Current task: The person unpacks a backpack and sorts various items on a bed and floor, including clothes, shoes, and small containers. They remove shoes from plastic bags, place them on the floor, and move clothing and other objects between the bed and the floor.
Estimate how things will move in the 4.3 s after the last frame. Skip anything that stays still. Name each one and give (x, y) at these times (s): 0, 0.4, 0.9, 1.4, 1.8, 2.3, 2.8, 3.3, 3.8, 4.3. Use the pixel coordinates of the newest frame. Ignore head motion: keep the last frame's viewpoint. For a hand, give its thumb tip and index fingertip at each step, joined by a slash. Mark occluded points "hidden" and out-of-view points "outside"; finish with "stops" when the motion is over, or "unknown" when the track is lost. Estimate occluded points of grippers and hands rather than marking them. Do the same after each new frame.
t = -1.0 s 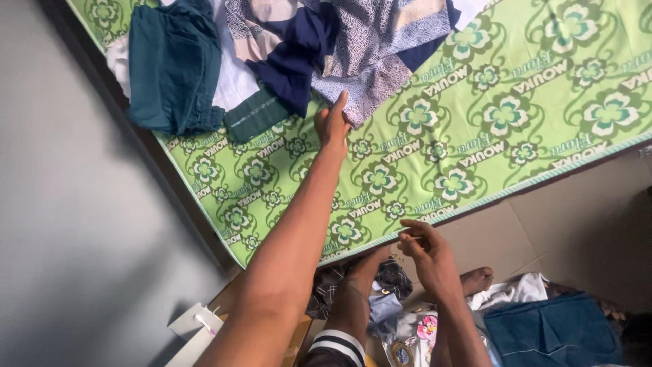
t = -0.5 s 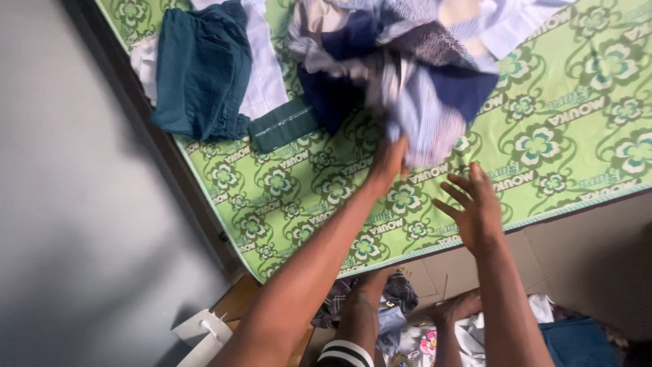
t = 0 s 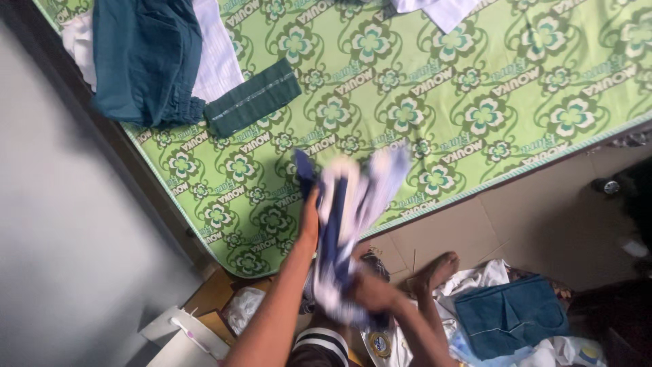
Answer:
navy and white patterned garment: (346, 229) (408, 296) (463, 361) (466, 359) outside (581, 201) stops
folded dark green striped cloth: (253, 98) (253, 98) (253, 98) (253, 98) (253, 98) (253, 98) (253, 98) (325, 136) (318, 196) (348, 213)
teal drawstring shorts: (148, 61) (148, 61) (148, 61) (148, 61) (148, 61) (148, 61) (148, 61) (148, 61) (148, 61) (194, 109)
left hand: (323, 193)/(336, 195) (433, 276)/(423, 270) outside (568, 354)/(546, 343) (637, 297)/(620, 282) (429, 315)/(421, 301) (277, 151)/(268, 141) (319, 154)/(317, 156) (226, 126)/(180, 112) (246, 144)/(222, 126)
right hand: (351, 294)/(346, 289) (464, 306)/(458, 296) outside outside outside (440, 353)/(442, 325) (394, 223)/(395, 205) (335, 203)/(344, 185) (311, 207)/(317, 205) (344, 207)/(350, 206)

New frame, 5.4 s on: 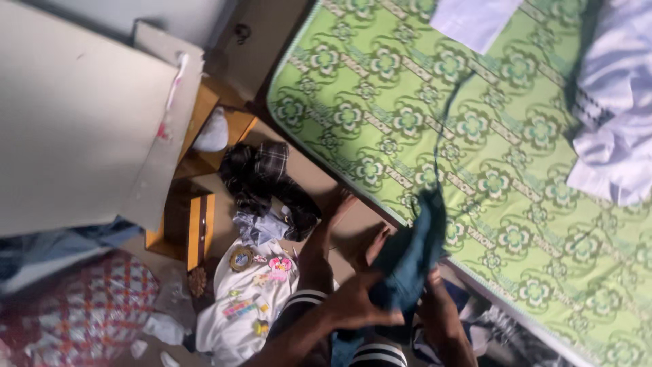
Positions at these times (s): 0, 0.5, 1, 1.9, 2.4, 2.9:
folded dark green striped cloth: hidden hidden (334, 233) (95, 276) (75, 334) outside
teal drawstring shorts: (407, 260) (321, 265) (252, 280) (111, 364) (32, 363) outside
left hand: (394, 312)/(390, 287) (297, 294)/(297, 275) (190, 313)/(194, 311) outside outside outside
right hand: (424, 272)/(409, 276) (354, 274)/(363, 280) (343, 279)/(344, 267) (114, 310)/(130, 296) (68, 336)/(62, 331) outside

